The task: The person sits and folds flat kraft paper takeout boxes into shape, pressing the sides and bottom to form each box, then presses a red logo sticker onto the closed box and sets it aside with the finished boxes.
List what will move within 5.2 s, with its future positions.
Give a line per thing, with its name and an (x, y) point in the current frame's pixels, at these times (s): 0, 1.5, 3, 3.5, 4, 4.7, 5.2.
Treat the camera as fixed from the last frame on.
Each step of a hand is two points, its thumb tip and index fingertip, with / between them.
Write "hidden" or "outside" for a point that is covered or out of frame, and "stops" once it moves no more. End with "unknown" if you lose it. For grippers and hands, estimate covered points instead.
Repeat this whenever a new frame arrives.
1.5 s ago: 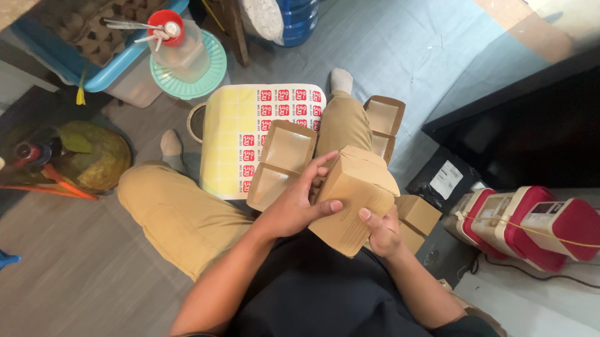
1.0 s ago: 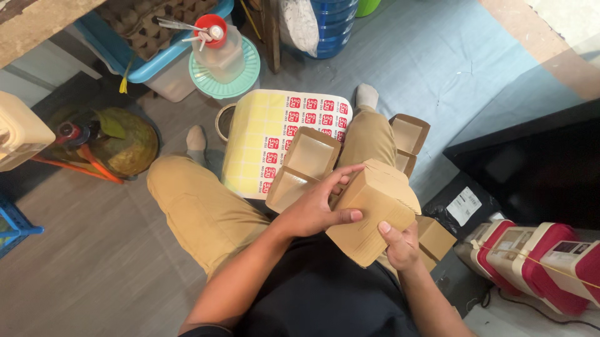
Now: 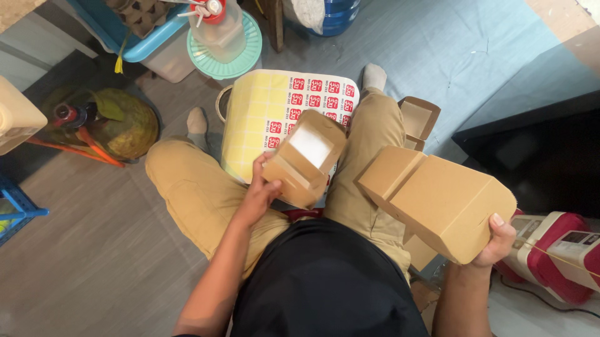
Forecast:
stack of kraft takeout boxes: (439, 202) (435, 186) (434, 162) (433, 172) (428, 198) (438, 196) (443, 191)
kraft clamshell box: (305, 159) (309, 145) (298, 145) stops
red logo sticker: hidden hidden (264, 95) (264, 103) (267, 108) (381, 164) hidden
yellow sheet of red stickers: (284, 124) (284, 124) (293, 92) (293, 101) (296, 118) stops
left hand: (278, 181)/(272, 157) (330, 195)/(328, 153) (272, 96)/(251, 72) (262, 96)/(258, 90) (260, 102)/(260, 102) (375, 156)/(376, 160) (393, 185)/(393, 145)
right hand: (499, 218)/(478, 194) (491, 200)/(472, 175) (488, 175)/(468, 153) (490, 183)/(468, 161) (484, 215)/(466, 190) (505, 216)/(482, 190) (499, 208)/(478, 182)

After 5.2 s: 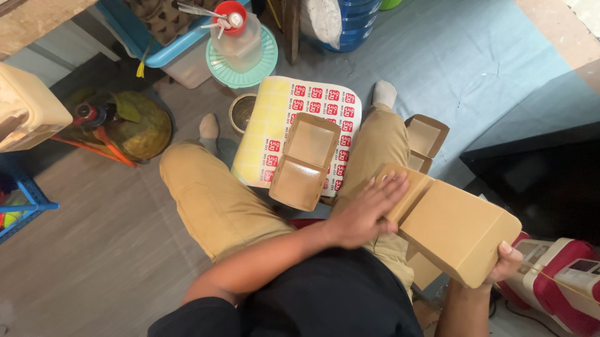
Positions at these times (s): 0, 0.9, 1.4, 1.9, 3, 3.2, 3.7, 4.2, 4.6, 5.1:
stack of kraft takeout boxes: (448, 225) (396, 232) (387, 242) (437, 235) (438, 229) (437, 229) (446, 228) (446, 218) (442, 217) (436, 211)
kraft clamshell box: hidden hidden hidden (305, 169) (312, 167) (324, 161) stops
red logo sticker: hidden hidden hidden hidden (294, 153) (294, 153) (294, 153) (294, 153) (294, 153) (275, 135)
yellow sheet of red stickers: (295, 133) (295, 133) (295, 133) (295, 133) (295, 133) (295, 133) (295, 133) (310, 129) (298, 127) (298, 121)
left hand: (395, 217)/(397, 175) (391, 253)/(385, 188) (373, 245)/(372, 189) (257, 171)/(279, 158) (270, 176)/(273, 166) (275, 175)/(275, 165) (291, 167)/(287, 160) (286, 145)/(269, 123) (285, 140)/(270, 122) (277, 130)/(273, 121)
right hand: (507, 248)/(485, 218) (406, 254)/(398, 227) (398, 262)/(395, 237) (488, 262)/(476, 236) (485, 254)/(473, 230) (484, 252)/(471, 229) (495, 252)/(480, 229) (497, 239)/(481, 218) (492, 238)/(474, 214) (487, 230)/(470, 207)

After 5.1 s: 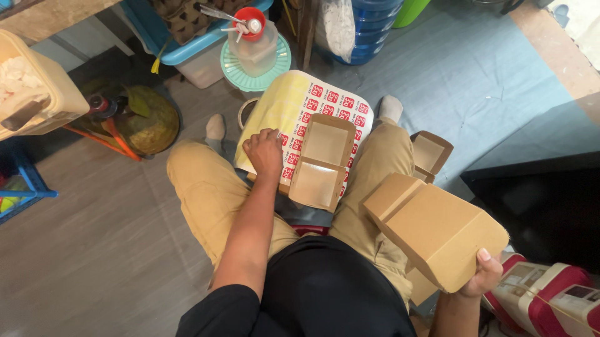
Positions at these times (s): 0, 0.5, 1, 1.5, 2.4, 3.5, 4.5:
stack of kraft takeout boxes: (436, 229) (442, 238) (442, 257) (452, 252) (402, 242) (434, 238) (439, 237)
red logo sticker: (282, 139) (283, 145) (384, 224) (419, 218) hidden hidden hidden
left hand: (281, 136)/(278, 127) (271, 135)/(271, 131) (371, 202)/(373, 204) (403, 210)/(397, 200) (394, 258)/(391, 196) (287, 182)/(288, 164) (326, 214)/(326, 203)
right hand: (486, 252)/(471, 228) (500, 266)/(482, 247) (514, 295)/(496, 279) (515, 284)/(495, 257) (417, 260)/(413, 230) (495, 264)/(482, 245) (497, 261)/(479, 236)

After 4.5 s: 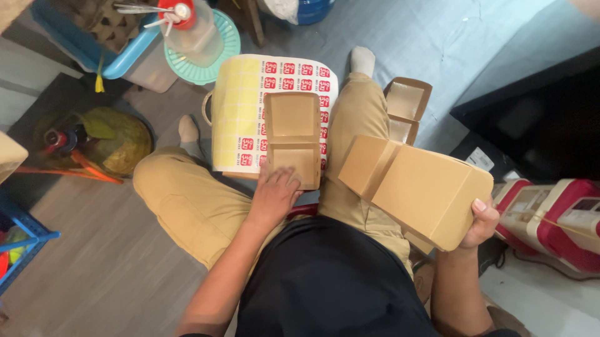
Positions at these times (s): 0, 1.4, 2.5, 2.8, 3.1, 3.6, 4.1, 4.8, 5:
stack of kraft takeout boxes: (417, 190) (416, 164) (411, 171) (408, 172) (415, 179) (418, 188) (423, 181) (415, 187) (401, 188)
kraft clamshell box: (292, 140) (304, 132) (286, 136) stops
red logo sticker: (247, 144) (247, 144) (233, 128) (234, 128) (223, 130) (358, 165) (368, 161) (355, 158) (351, 157)
yellow sheet of red stickers: (272, 115) (272, 115) (259, 107) stops
left hand: (300, 193)/(298, 181) (329, 117)/(316, 73) (224, 122)/(214, 119) (223, 126)/(219, 122) (217, 129)/(215, 127) (342, 161)/(346, 158) (361, 159)/(358, 152) (357, 211)/(354, 154) (343, 194)/(341, 147)
right hand: (482, 202)/(459, 179) (479, 173)/(455, 157) (475, 183)/(451, 169) (471, 181)/(445, 165) (482, 192)/(460, 176) (488, 201)/(467, 194) (488, 193)/(468, 183) (466, 197)/(448, 174) (445, 200)/(425, 177)

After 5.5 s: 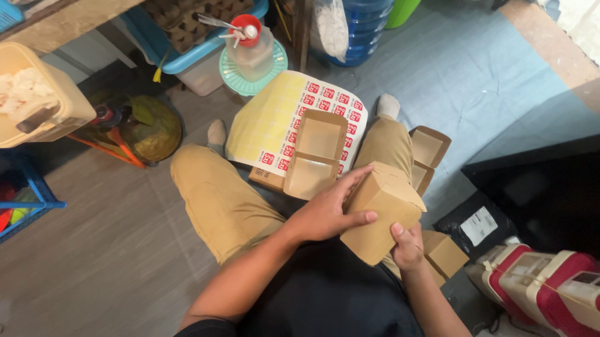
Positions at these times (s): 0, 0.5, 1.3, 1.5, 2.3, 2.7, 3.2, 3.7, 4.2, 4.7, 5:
stack of kraft takeout boxes: (382, 213) (373, 210) (438, 214) (439, 211) (439, 208) (447, 194) (445, 184) (438, 184) (445, 195) (456, 205) (461, 208)
kraft clamshell box: hidden hidden (324, 154) (318, 141) (327, 139) (335, 134) (326, 140) stops
red logo sticker: (267, 158) (267, 158) (267, 158) (267, 158) (267, 158) (267, 158) (267, 158) (267, 158) (267, 158) (280, 150) (282, 146)
yellow sheet of red stickers: (296, 128) (296, 128) (296, 128) (296, 128) (296, 128) (296, 128) (296, 128) (301, 108) (299, 109) (311, 120) (317, 121)
left hand: (377, 216)/(373, 164) (365, 214)/(366, 164) (289, 156)/(296, 123) (291, 165)/(286, 139) (346, 169)/(344, 136) (365, 130)/(356, 91) (284, 132)/(262, 116) (270, 131)/(262, 124) (272, 141)/(265, 134) (278, 147)/(274, 144) (278, 137)/(274, 138)
right hand: (397, 225)/(386, 203) (384, 223)/(374, 204) (492, 233)/(470, 204) (495, 229)/(475, 207) (491, 226)/(473, 199) (499, 211)/(478, 188) (495, 202)/(470, 178) (491, 201)/(465, 179) (505, 213)/(481, 193) (518, 227)/(496, 207) (525, 230)/(501, 212)

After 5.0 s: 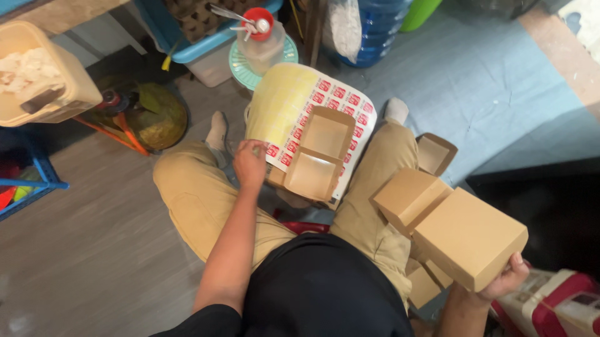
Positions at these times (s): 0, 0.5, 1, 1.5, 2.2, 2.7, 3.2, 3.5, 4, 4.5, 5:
stack of kraft takeout boxes: (452, 229) (451, 228) (443, 233) (451, 227) (451, 227) (407, 223) (369, 224) (413, 220) (443, 229) (450, 217) (446, 190)
kraft clamshell box: hidden hidden hidden hidden hidden hidden hidden (321, 171) (319, 148) (318, 148) (328, 137)
red logo sticker: (271, 150) (261, 139) (388, 181) (400, 187) hidden hidden hidden hidden hidden hidden hidden
left hand: (267, 140)/(263, 140) (255, 130)/(257, 128) (377, 171)/(381, 170) (396, 182)/(392, 183) (402, 223)/(409, 180) (389, 232)/(392, 173) (359, 228)/(363, 181) (290, 161)/(310, 156) (298, 192)/(285, 160) (302, 200)/(300, 188) (323, 195)/(317, 165)
right hand: (517, 259)/(494, 238) (514, 254)/(494, 240) (509, 259)/(496, 275) (509, 253)/(497, 258) (506, 254)/(492, 226) (434, 243)/(415, 215) (382, 240)/(373, 211) (457, 251)/(449, 215) (477, 247)/(465, 215) (482, 232)/(473, 201) (466, 195)/(456, 169)

